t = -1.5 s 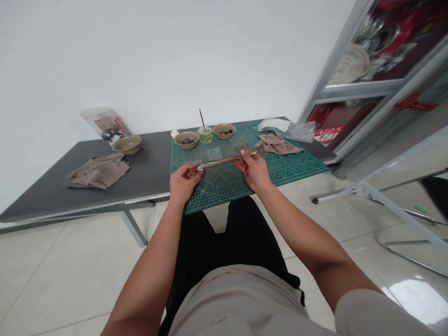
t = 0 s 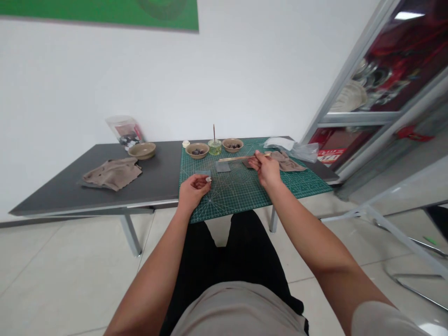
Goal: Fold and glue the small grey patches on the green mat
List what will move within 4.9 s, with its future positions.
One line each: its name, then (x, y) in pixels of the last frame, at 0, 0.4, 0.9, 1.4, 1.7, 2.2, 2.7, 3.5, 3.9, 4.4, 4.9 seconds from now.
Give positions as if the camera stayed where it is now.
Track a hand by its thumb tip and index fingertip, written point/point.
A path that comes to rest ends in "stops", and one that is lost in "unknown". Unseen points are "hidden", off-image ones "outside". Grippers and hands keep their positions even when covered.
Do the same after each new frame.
thin wooden brush: (242, 158) (241, 123) (232, 127) (231, 125) (229, 127) (223, 124) (218, 130) stops
small whitish button-like piece: (209, 179) (207, 178) (207, 179) (207, 180) (207, 180) (207, 180) (207, 179) (206, 179) (231, 155) (254, 150) (233, 142)
right hand: (255, 148)/(256, 154) (246, 112)/(247, 120) (235, 117)/(237, 123) (233, 115)/(234, 121) (230, 117)/(231, 123) (222, 116)/(224, 122) (215, 125)/(221, 128) (206, 183)/(210, 180) (230, 160)/(230, 156) (253, 152)/(253, 152) (232, 143)/(233, 143)

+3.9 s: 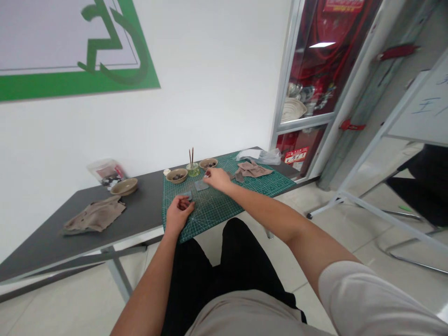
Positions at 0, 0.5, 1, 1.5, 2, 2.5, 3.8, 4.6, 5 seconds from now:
small whitish button-like piece: (206, 175) (227, 166) (208, 164) hidden hidden hidden hidden hidden hidden
small dark button-like piece: hidden hidden hidden hidden hidden hidden hidden (189, 183) (207, 194)
left hand: (195, 203)/(189, 199) (194, 204)/(191, 200) (193, 204)/(191, 201) (190, 204)/(189, 201) (188, 204)/(188, 201) (188, 206)/(190, 202) (184, 202)/(186, 200) (188, 199)/(187, 195) (208, 197)/(208, 195)
right hand: (205, 180)/(206, 177) (226, 168)/(227, 168) (207, 165)/(209, 164) (209, 166)/(212, 164) (172, 174)/(173, 173) (172, 182)/(173, 180) (170, 175)/(175, 173) (185, 184)/(186, 181) (208, 193)/(210, 193)

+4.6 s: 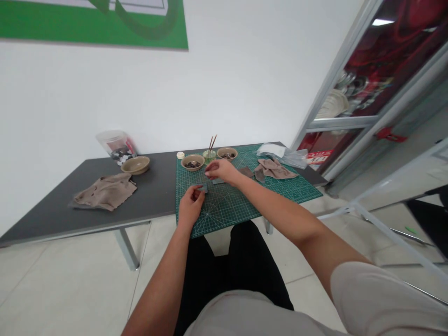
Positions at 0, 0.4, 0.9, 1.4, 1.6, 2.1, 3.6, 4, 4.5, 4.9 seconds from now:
small dark button-like piece: (207, 174) (226, 190) (230, 187) (223, 184) (224, 183) (225, 181) (217, 181) stops
brown square patch with pale grey back: (246, 172) (246, 172) (246, 172) (250, 170) (249, 172) (238, 181) (229, 174) (235, 174) stops
left hand: (205, 192)/(203, 187) (227, 193)/(226, 190) (231, 188)/(228, 186) (227, 184)/(221, 183) (226, 183)/(221, 182) (228, 185)/(228, 178) (218, 183)/(220, 182) stops
right hand: (203, 174)/(204, 172) (228, 189)/(229, 189) (243, 179)/(243, 177) (254, 165)/(255, 166) (254, 168)/(256, 168) (237, 182)/(237, 180) (223, 173)/(220, 170) (235, 173)/(229, 171) (247, 171)/(245, 168) (260, 172)/(258, 164)

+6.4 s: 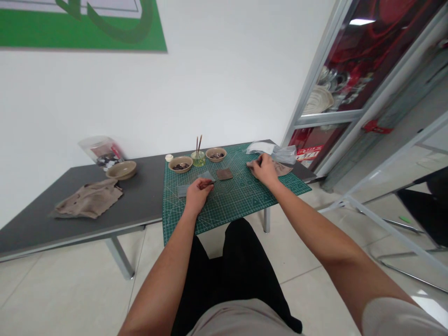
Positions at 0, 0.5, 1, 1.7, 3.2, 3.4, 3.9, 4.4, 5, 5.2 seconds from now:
dark grey patch: (253, 163) (218, 179) stops
right hand: (253, 162)/(256, 161) (212, 182)/(216, 177) (212, 183)/(216, 183) (214, 180)/(217, 181) stops

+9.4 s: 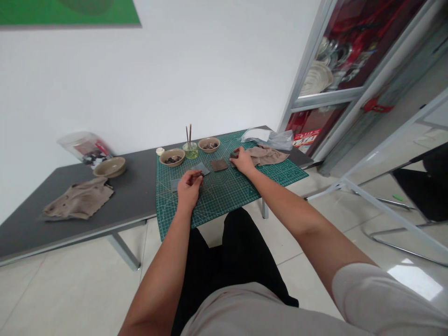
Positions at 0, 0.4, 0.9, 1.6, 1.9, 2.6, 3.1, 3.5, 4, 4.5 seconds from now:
small dark button-like piece: (201, 175) (201, 174) (202, 174) (200, 179) (204, 177) (205, 179) stops
brown square patch with pale grey back: (218, 165) (217, 164) (216, 162) (204, 174) (211, 170) (208, 173) (207, 174) (207, 173) (208, 169) (206, 174)
left hand: (202, 177)/(202, 173) (203, 176)/(201, 173) (202, 176)/(201, 174) (204, 178)/(204, 174) (206, 178)/(203, 174) (206, 180)/(206, 179) (207, 181)/(207, 181) (207, 181)/(207, 181) (210, 181)/(208, 182) (205, 181)/(206, 178)
right hand: (232, 159)/(234, 152) (216, 167)/(216, 160) (214, 160)/(217, 159) (202, 182)/(203, 176) (209, 173)/(212, 174) (208, 175)/(209, 175) (207, 176)/(207, 176) (206, 177)/(207, 176) (208, 170)/(210, 171) (206, 176)/(206, 176)

